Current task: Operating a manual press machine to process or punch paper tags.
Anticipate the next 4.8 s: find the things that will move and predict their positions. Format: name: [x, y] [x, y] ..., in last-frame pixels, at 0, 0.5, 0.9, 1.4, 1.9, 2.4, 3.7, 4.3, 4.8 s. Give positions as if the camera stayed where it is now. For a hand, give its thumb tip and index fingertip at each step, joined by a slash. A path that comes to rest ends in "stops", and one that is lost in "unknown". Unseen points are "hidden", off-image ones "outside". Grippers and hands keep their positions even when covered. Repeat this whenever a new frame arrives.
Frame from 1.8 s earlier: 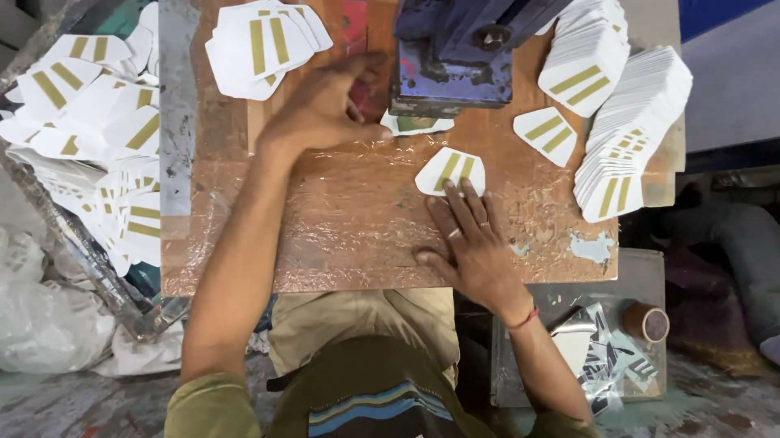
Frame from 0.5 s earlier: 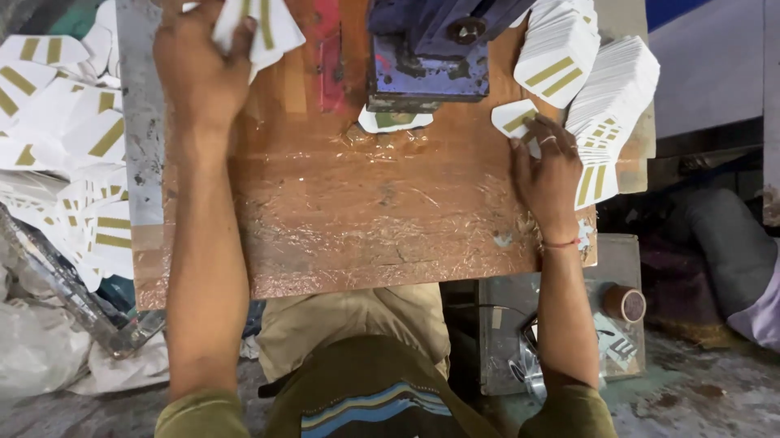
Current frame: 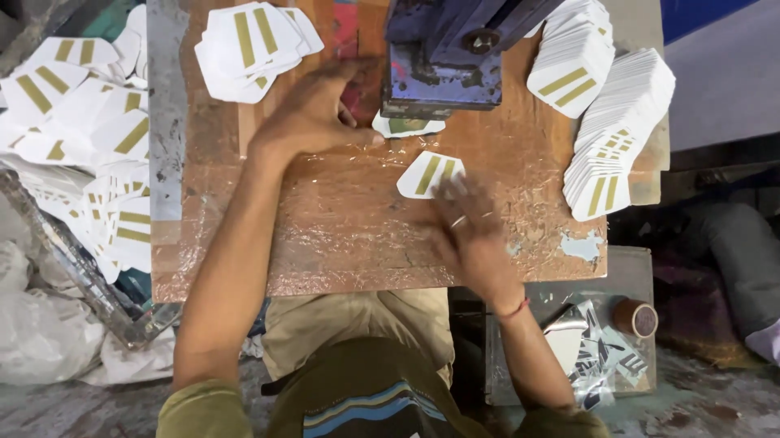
white tag with gold stripes: [408, 123] [335, 63] [329, 50] [328, 34] [300, 32] [310, 30] [272, 50] [272, 50] hidden
white tag with gold stripes: [431, 176] [416, 120] [411, 122] [414, 110] [398, 121] [398, 121] [398, 121] [345, 56] [304, 50]
white tag with gold stripes: hidden hidden hidden hidden hidden hidden [437, 175] [426, 118] [406, 125]
fanned stack of striped tags: [573, 58] [573, 58] [573, 58] [573, 58] [568, 36] [570, 62] [561, 78] stops
left hand: [375, 143]/[366, 59] [331, 91]/[332, 69] [321, 65]/[309, 53] [319, 42]/[304, 37] [291, 36]/[284, 35] [295, 33]/[292, 26] [355, 113]/[344, 59] [353, 89]/[346, 67] [303, 42]/[292, 40]
right hand: [419, 238]/[428, 197] [400, 190]/[407, 134] [385, 199]/[393, 147] [385, 193]/[390, 135] [500, 88]/[552, 44] [492, 123]/[557, 75] [426, 226]/[432, 192] [402, 196]/[409, 134] [440, 204]/[451, 165]

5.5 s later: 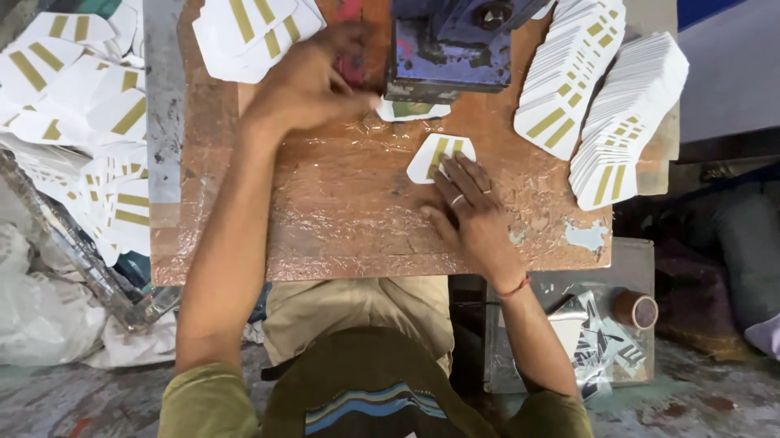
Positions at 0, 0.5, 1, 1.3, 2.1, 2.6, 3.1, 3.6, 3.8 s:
white tag with gold stripes: [412, 108] [346, 35] outside outside outside outside outside hidden hidden
white tag with gold stripes: [441, 159] [450, 92] [410, 87] [410, 87] [410, 87] [308, 18] outside outside [268, 0]
white tag with gold stripes: [548, 129] [548, 129] [548, 129] [551, 107] [469, 146] [404, 100] [416, 99] stops
white tag with gold stripes: hidden hidden hidden hidden [541, 121] [541, 121] [541, 121] [536, 123] [447, 156]
left hand: [371, 95]/[360, 24] [348, 74]/[344, 53] [296, 4]/outside outside [407, 99]/[393, 24] [312, 30]/[292, 30] [305, 13]/[288, 14] outside [352, 76]/[337, 22]
right hand: [426, 210]/[436, 179] [407, 171]/[421, 112] [407, 187]/[417, 129] [534, 122]/[557, 93] [422, 231]/[442, 168] [385, 189]/[390, 124] [439, 183]/[454, 128] [536, 142]/[536, 135] [436, 204]/[442, 183]

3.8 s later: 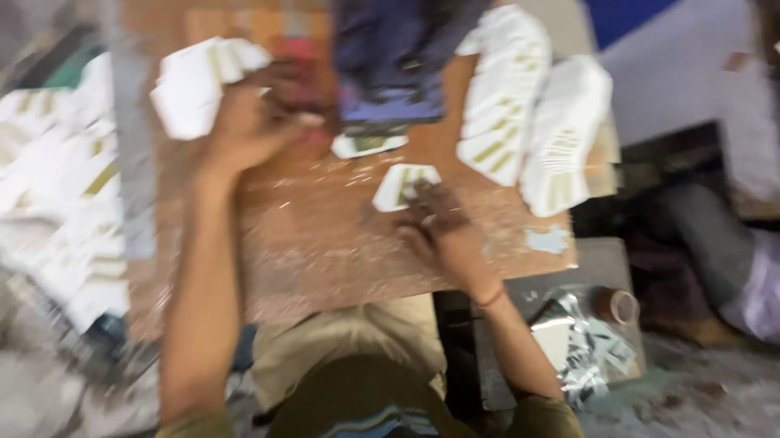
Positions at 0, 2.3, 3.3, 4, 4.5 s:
white tag with gold stripes: [406, 187] [343, 65] [268, 19] stops
white tag with gold stripes: [490, 158] [400, 118] [342, 103] [337, 117] [340, 115]
left hand: [306, 125]/[286, 79] [331, 93]/[318, 54] [259, 46]/[249, 24] [252, 38]/[247, 35] [246, 29]/[240, 32]
right hand: [400, 234]/[402, 214] [381, 178]/[376, 188] [343, 179]/[330, 125] [330, 197]/[308, 146] [331, 192]/[315, 142]

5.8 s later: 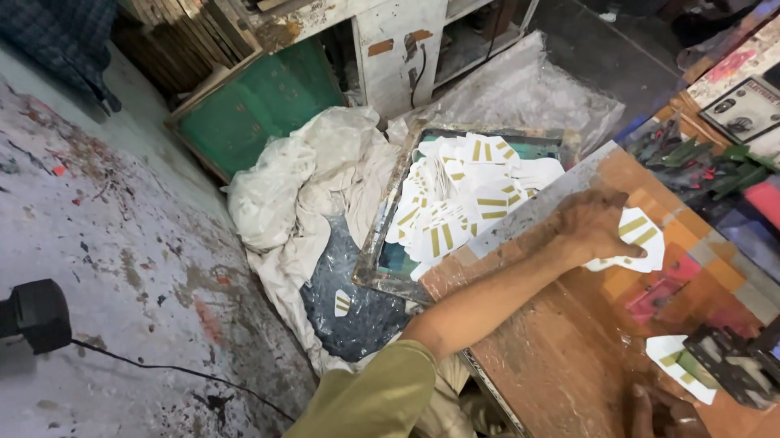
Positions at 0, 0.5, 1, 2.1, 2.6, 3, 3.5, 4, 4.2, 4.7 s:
white tag with gold stripes: [682, 367] [682, 367] [682, 367] [682, 367] [682, 367] [682, 367] [682, 367] [682, 367] [685, 393] [657, 306]
white tag with gold stripes: hidden hidden hidden hidden hidden hidden outside outside outside [664, 396]
small pile of striped tags: [622, 241] [627, 245] [625, 211] [449, 221] [458, 229] hidden hidden hidden hidden hidden
left hand: [643, 259]/[624, 197] [651, 265]/[639, 215] [641, 223]/[625, 170] [486, 231]/[493, 201] [637, 272]/[666, 264] [664, 233]/[669, 228] [658, 293]/[676, 277] [633, 390]/[662, 338] [635, 377]/[652, 350] [618, 299]/[615, 287]
right hand: [641, 393]/[643, 391] [639, 388]/[641, 390] [631, 388]/[633, 390] [621, 379]/[625, 386] [632, 385]/[635, 386] outside outside outside outside [587, 423]/[630, 392]

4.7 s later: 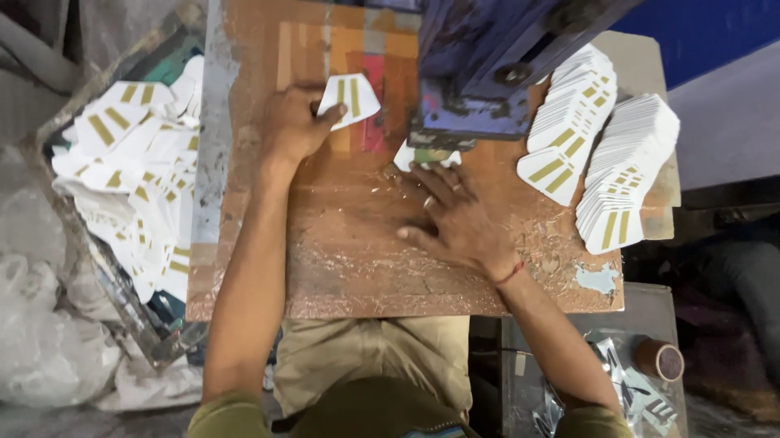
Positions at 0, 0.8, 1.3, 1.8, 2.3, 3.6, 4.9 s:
white tag with gold stripes: [349, 100] [327, 86] [302, 91] [302, 91] [302, 91] [302, 91] hidden
white tag with gold stripes: [427, 156] [432, 157] [396, 141] [337, 90] [328, 93] [322, 96] [266, 72]
white tag with gold stripes: [551, 175] [453, 202] [472, 159] [426, 154] [424, 153] [434, 167] [320, 94]
white tag with gold stripes: hidden [548, 172] [548, 172] [548, 172] [548, 172] [460, 206] [423, 159]
left hand: [344, 111]/[336, 100] [365, 113]/[353, 60] [393, 160]/[395, 118] [331, 98]/[316, 80] [327, 100]/[315, 88] [354, 110]/[344, 74] [314, 93]/[302, 93]
right hand: [401, 237]/[405, 181] [447, 247]/[452, 219] [435, 230]/[446, 175] [400, 243]/[406, 190] [393, 236]/[400, 178] [458, 240]/[463, 218] [530, 164]/[555, 132]

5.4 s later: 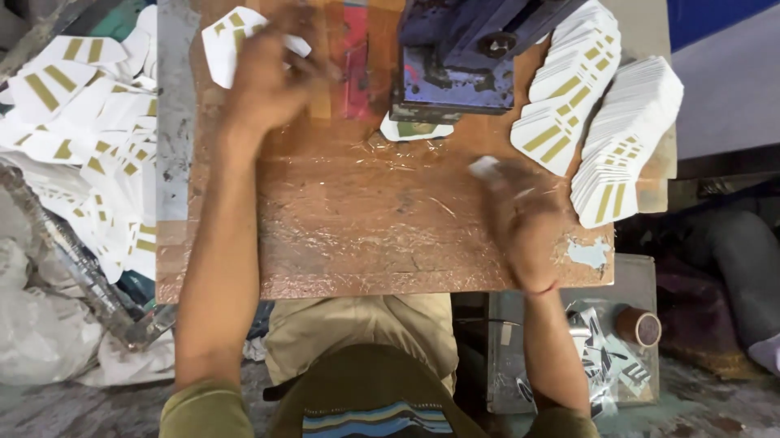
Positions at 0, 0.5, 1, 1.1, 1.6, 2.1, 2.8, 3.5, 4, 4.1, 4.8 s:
white tag with gold stripes: [280, 46] [255, 49] hidden hidden hidden hidden hidden hidden hidden hidden hidden
white tag with gold stripes: [417, 127] [388, 99] [328, 49] [318, 39] [285, 42] [267, 40] [267, 40] hidden hidden hidden hidden
white tag with gold stripes: [494, 174] [471, 147] [423, 130] [419, 129] [419, 129] [419, 129] [321, 41] [294, 33] [277, 43] [277, 43] hidden
white tag with gold stripes: [545, 142] [545, 142] [545, 142] [545, 142] [541, 140] [444, 183] [421, 129] [424, 126] [412, 125] [384, 87] [305, 45]
white tag with gold stripes: hidden hidden hidden hidden hidden [545, 145] [545, 145] [471, 178] [472, 143] [469, 123] [411, 126]
white tag with gold stripes: hidden hidden hidden hidden hidden hidden hidden [546, 144] [546, 144] [546, 144] [528, 138]
left hand: [332, 80]/[317, 32] [393, 128]/[392, 85] [324, 60]/[307, 50] [317, 53]/[303, 47] [262, 32]/[234, 3] [405, 153]/[399, 79] [317, 56]/[301, 45] [320, 54]/[296, 14] [400, 142]/[391, 104] [378, 116]/[376, 90] [301, 45]/[284, 34]
right hand: [491, 190]/[496, 194] [427, 229]/[442, 169] [392, 217]/[400, 157] [404, 231]/[408, 173] [547, 158]/[547, 147] [414, 264]/[427, 206] [396, 222]/[404, 161] [474, 200]/[478, 182] [433, 220]/[450, 160] [429, 198]/[442, 139] [506, 167]/[522, 138]

